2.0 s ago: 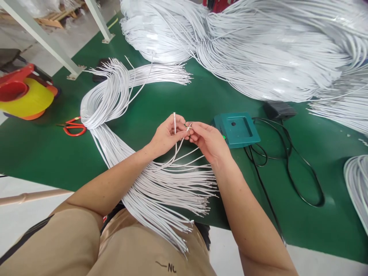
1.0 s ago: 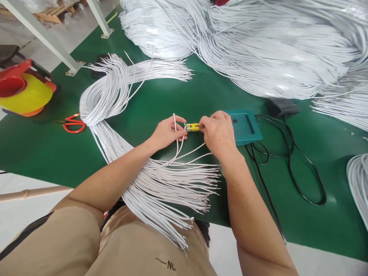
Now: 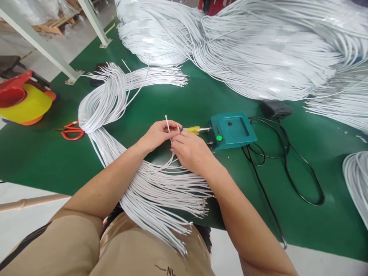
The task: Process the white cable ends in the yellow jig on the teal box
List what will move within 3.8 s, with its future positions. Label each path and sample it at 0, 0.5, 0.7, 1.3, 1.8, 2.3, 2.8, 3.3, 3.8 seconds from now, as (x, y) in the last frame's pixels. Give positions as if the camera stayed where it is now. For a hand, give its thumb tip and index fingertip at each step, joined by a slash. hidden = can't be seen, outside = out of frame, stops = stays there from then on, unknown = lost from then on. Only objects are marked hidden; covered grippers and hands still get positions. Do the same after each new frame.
single white cable: (170, 138) (180, 149) (182, 152) (182, 151) (181, 151) (179, 151) (181, 151) (181, 152) (178, 151)
left hand: (181, 132)/(181, 128) (187, 142)/(186, 124) (190, 146)/(188, 123) (188, 138)/(187, 118) (188, 137)/(188, 117) (184, 132)/(184, 125) (183, 137)/(180, 128) (184, 139)/(181, 130) (183, 134)/(183, 128)
right hand: (172, 147)/(174, 149) (187, 128)/(187, 132) (182, 131)/(184, 135) (190, 120)/(191, 132) (189, 123)/(186, 130) (190, 129)/(189, 129) (204, 129)/(197, 133) (212, 121)/(218, 111) (197, 128)/(192, 128)

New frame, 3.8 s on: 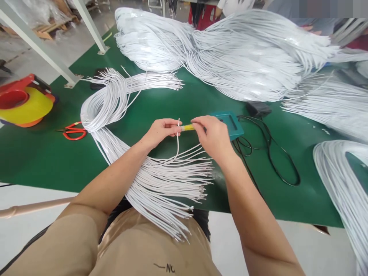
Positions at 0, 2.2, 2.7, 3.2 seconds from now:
right hand: (194, 123)/(190, 124) (138, 248)/(125, 218) unknown

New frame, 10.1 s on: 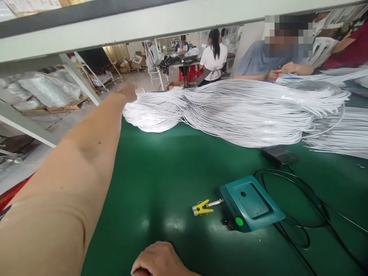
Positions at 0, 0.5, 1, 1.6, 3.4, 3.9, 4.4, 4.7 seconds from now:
bundle of white cables: hidden hidden (151, 88) (148, 119) (98, 264) (100, 273) outside outside
red-handled scissors: hidden hidden (69, 229) (69, 229) (69, 229) (69, 229) (90, 203) (96, 179)

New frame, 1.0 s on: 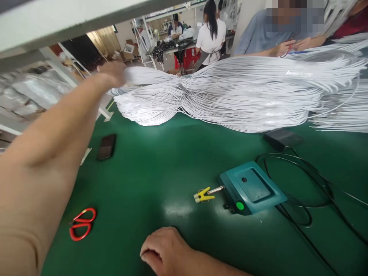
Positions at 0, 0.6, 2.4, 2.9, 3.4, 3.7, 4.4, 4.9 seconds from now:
bundle of white cables: (141, 77) (141, 111) (107, 251) (110, 259) (106, 266) (103, 267) (95, 261) (112, 234)
red-handled scissors: (82, 224) (82, 224) (82, 224) (82, 224) (94, 198) (97, 176) (90, 185) (90, 185)
teal box with yellow clip jig: (252, 188) (252, 188) (252, 188) (252, 188) (252, 188) (252, 188) (252, 188) (237, 193)
left hand: (124, 80)/(119, 70) (131, 137)/(131, 130) (126, 203)/(118, 177) (115, 187)/(117, 164) (96, 205)/(101, 201) (96, 184)/(102, 178) (81, 265)/(99, 234) (85, 230)/(84, 208)
right hand: (141, 255)/(140, 259) (140, 254)/(138, 260) outside outside/(137, 270) outside/(132, 273) outside/(132, 274) outside/(105, 272) (250, 220)/(215, 175)

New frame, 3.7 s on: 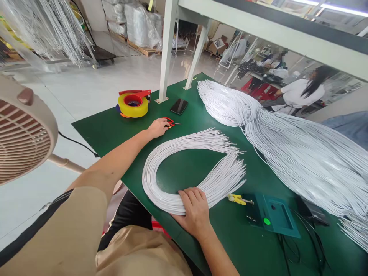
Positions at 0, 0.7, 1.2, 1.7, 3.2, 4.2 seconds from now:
bundle of white cables: (161, 175) (162, 168) (158, 162) (178, 164) (199, 154) (198, 158)
teal box with yellow clip jig: (275, 215) (275, 215) (263, 214) (266, 227) (278, 255) (278, 255)
left hand: (167, 127)/(169, 127) (164, 164)/(167, 157) (156, 147)/(156, 135) (183, 145)/(186, 130) (228, 151)/(230, 142) (185, 124)/(184, 115)
right hand: (172, 207)/(178, 193) (168, 201)/(172, 178) (260, 235)/(255, 192) (277, 243)/(266, 204) (199, 194)/(199, 177) (199, 188)/(200, 174)

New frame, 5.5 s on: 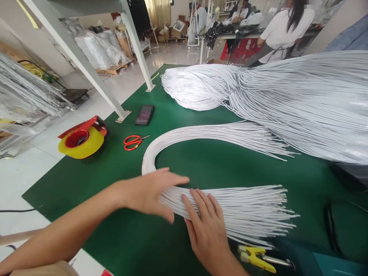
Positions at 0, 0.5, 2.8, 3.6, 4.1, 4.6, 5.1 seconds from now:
bundle of white cables: (173, 169) (164, 167) (165, 160) (172, 163) (196, 179) stops
small bunch of white cables: hidden hidden hidden hidden (215, 174) (176, 178) (175, 185)
left hand: (172, 206)/(186, 172) (174, 196)/(177, 173) (175, 259)/(187, 238) (185, 190)/(183, 171) (210, 200)/(193, 182) (202, 151)/(194, 155) (192, 182)/(186, 178)
right hand: (190, 214)/(183, 196) (188, 221)/(177, 202) outside outside outside outside outside

